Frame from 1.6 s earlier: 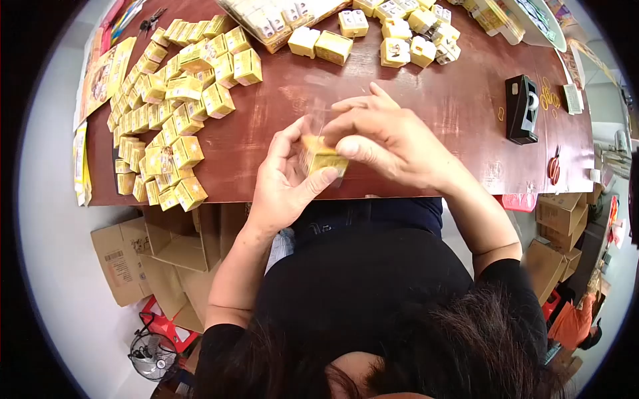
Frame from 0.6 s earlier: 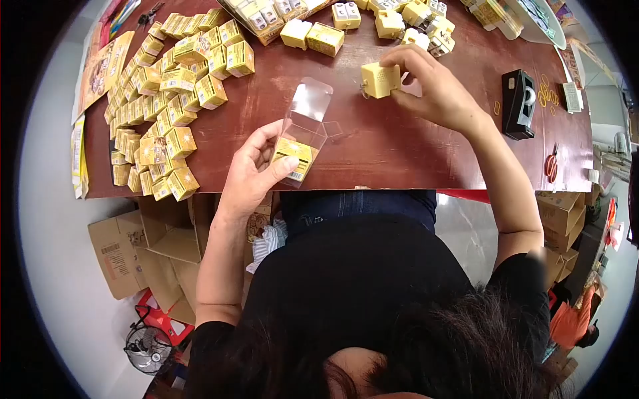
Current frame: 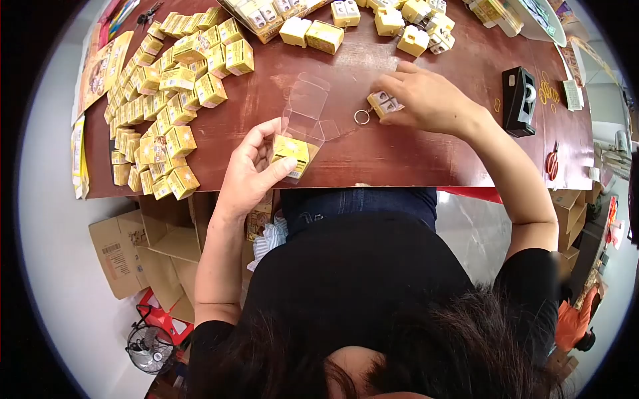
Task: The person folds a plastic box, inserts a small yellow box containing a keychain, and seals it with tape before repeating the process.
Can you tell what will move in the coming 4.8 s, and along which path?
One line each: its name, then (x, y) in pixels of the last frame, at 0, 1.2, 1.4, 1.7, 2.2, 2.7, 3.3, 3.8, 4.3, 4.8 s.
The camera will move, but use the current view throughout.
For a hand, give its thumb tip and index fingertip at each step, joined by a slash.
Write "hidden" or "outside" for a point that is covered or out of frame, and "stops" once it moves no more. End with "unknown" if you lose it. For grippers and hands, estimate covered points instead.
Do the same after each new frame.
clear plastic box: (298, 143) (373, 188) (374, 205) (375, 209) (384, 207) (406, 190) (445, 116) (444, 115) (442, 110) (437, 112)
small yellow carton: (291, 157) (371, 209) (372, 221) (374, 223) (382, 220) (403, 206) (447, 129) (446, 129) (441, 121) (442, 124)
yellow cube keychain: (385, 103) (378, 185) (377, 205) (378, 200) (390, 200) (422, 182) (455, 116) (452, 115) (448, 110) (447, 110)
left hand: (293, 160)/(286, 124) (371, 210)/(363, 161) (371, 220)/(367, 187) (367, 197)/(358, 185) (391, 198)/(382, 176) (398, 185)/(398, 171) (434, 128)/(448, 124) (429, 128)/(440, 102) (434, 130)/(445, 124) (424, 133)/(444, 118)
right hand: (390, 119)/(386, 91) (384, 195)/(393, 153) (384, 214)/(382, 194) (385, 205)/(389, 183) (399, 188)/(394, 179) (450, 183)/(462, 161) (535, 132)/(533, 129) (499, 146)/(499, 136) (446, 129)/(453, 112) (532, 123)/(528, 124)

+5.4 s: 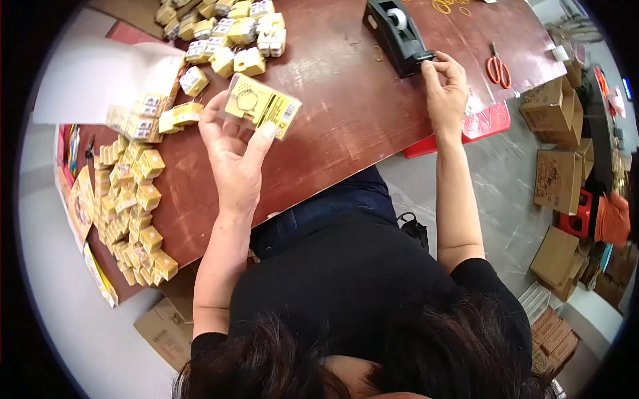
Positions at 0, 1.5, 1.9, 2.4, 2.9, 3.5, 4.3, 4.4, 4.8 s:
clear plastic box: (262, 106) (132, 66) hidden hidden hidden hidden hidden hidden hidden
small yellow carton: (280, 115) (133, 71) hidden hidden hidden hidden hidden hidden hidden
yellow cube keychain: (247, 99) (131, 59) hidden hidden hidden hidden hidden hidden hidden
stack of flat clear plastic boxes: hidden hidden hidden hidden (234, 335) (234, 335) (235, 320) (219, 327) (159, 366)
left hand: (270, 125)/(228, 94) (169, 258)/(162, 229) (238, 293)/(243, 291) (182, 321)/(183, 314) (223, 330)/(226, 328) (231, 324)/(231, 323) (235, 320)/(230, 321) (223, 329)/(218, 334) (155, 371)/(157, 374)
right hand: (425, 63)/(430, 66) (139, 66)/(130, 59) (126, 71)/(139, 50) (115, 282)/(113, 287) (140, 299)/(121, 289) (134, 287)/(124, 296) (134, 288)/(124, 298) (135, 289)/(123, 296) (133, 332)/(123, 328)

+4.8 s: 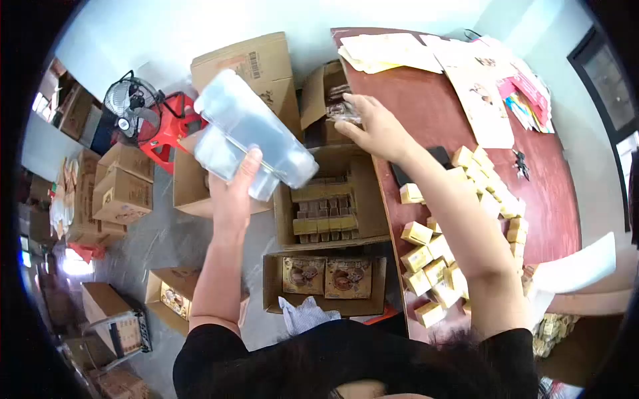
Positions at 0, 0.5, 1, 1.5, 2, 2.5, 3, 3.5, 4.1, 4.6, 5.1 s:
stack of flat clear plastic boxes: (250, 135) (502, 257) (518, 382) outside outside outside outside outside stops
yellow rubber band: hidden hidden (512, 392) outside outside outside hidden hidden hidden hidden hidden
left hand: (256, 151)/(237, 127) (479, 304)/(483, 249) (520, 374)/(522, 368) outside outside outside outside outside/(498, 395) outside/(511, 395) outside/(499, 396) (494, 393)/(493, 386)
right hand: (339, 125)/(348, 95) (497, 303)/(503, 300) outside outside outside outside outside outside outside outside (501, 397)/(503, 395)

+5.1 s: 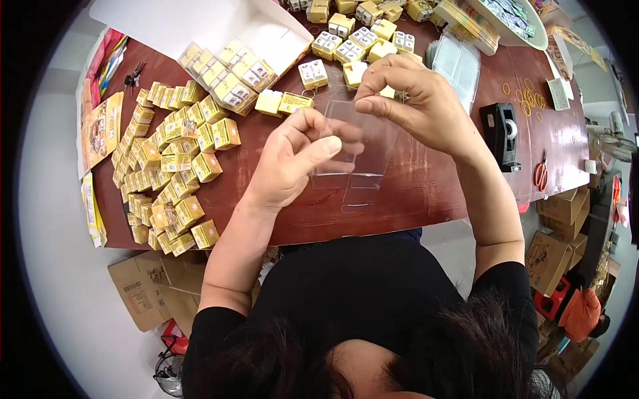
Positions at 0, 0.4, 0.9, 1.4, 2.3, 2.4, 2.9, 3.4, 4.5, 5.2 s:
stack of flat clear plastic boxes: (455, 70) (455, 70) (454, 76) (449, 74) (469, 69) (483, 82) (442, 64) (447, 67) stops
flat clear plastic box blank: (357, 155) (427, 114) hidden hidden hidden hidden hidden hidden hidden hidden
clear plastic box: hidden hidden hidden hidden hidden hidden hidden (424, 96) (335, 136) (331, 157)
left hand: (336, 134)/(332, 126) (344, 104)/(363, 96) (455, 69)/(448, 47) (445, 63)/(446, 59) (457, 83)/(458, 41) (469, 94)/(481, 50) (448, 64)/(429, 45) (423, 89)/(416, 59) (321, 140)/(312, 103) (343, 170)/(306, 120)
right hand: (361, 109)/(366, 98) (443, 73)/(446, 67) (457, 69)/(469, 71) (455, 65)/(448, 66) (484, 111)/(507, 61) (472, 123)/(502, 71) (441, 79)/(473, 71) (444, 90)/(448, 55) (344, 111)/(343, 65) (338, 153)/(352, 110)

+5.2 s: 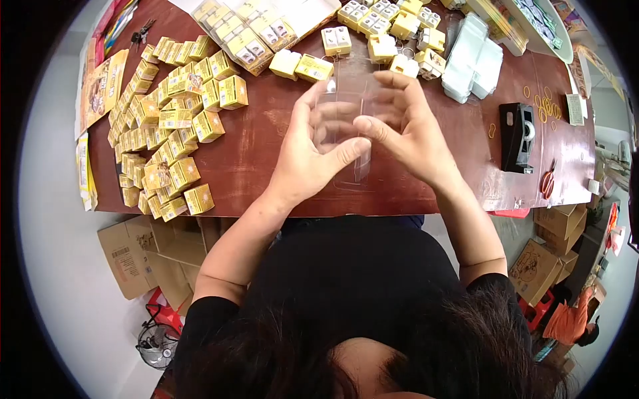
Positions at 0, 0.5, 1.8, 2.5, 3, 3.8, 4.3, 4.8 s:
clear plastic box: (350, 125) (353, 199) (275, 156) (293, 145) (300, 141) (285, 126) (317, 128) (355, 153)
small yellow carton: (315, 69) (315, 69) (321, 74) (333, 103) (332, 127) (275, 140) (313, 139) (350, 167)
yellow cube keychain: (336, 41) (336, 41) (336, 41) (336, 41) (336, 41) (335, 38) (336, 69) (365, 115)
left hand: (364, 140)/(326, 83) (341, 186)/(347, 173) (245, 171)/(234, 146) (257, 152)/(267, 131) (258, 146)/(267, 122) (270, 131)/(270, 107) (313, 134)/(301, 111) (349, 179)/(336, 132)
right hand: (360, 121)/(379, 79) (367, 193)/(364, 173) (323, 87)/(327, 53) (339, 131)/(328, 80) (346, 151)/(330, 108) (340, 42)/(336, 16) (340, 70)/(347, 29) (389, 108)/(377, 97)

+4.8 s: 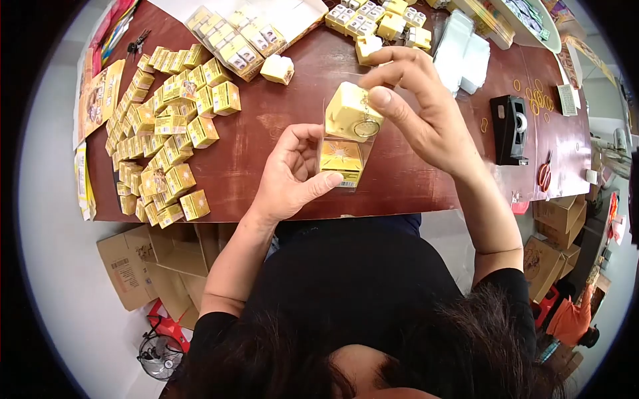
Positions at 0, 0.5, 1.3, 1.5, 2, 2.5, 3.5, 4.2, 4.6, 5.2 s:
clear plastic box: (344, 150) (361, 208) (359, 241) (359, 238) (388, 205) (438, 130) (460, 134) (454, 132) (475, 134) (461, 122)
small yellow carton: (340, 164) (364, 228) (359, 253) (359, 251) (389, 220) (441, 142) (460, 145) (457, 144) (477, 148) (468, 139)
yellow cube keychain: (352, 112) (361, 199) (359, 231) (360, 233) (387, 192) (434, 125) (459, 131) (451, 127) (467, 121) (453, 109)
left hand: (340, 175)/(325, 130) (361, 226)/(353, 183) (355, 230)/(354, 218) (356, 223)/(352, 211) (378, 204)/(373, 191) (431, 143)/(432, 137) (445, 147)/(467, 146) (442, 150)/(463, 139) (473, 153)/(471, 107) (469, 150)/(452, 91)
right hand: (374, 100)/(363, 92) (377, 212)/(387, 174) (365, 237)/(370, 226) (365, 219)/(366, 212) (454, 197)/(468, 186) (531, 156)/(527, 152) (465, 155)/(476, 134) (522, 151)/(515, 153) (520, 163)/(518, 161) (469, 155)/(474, 130)

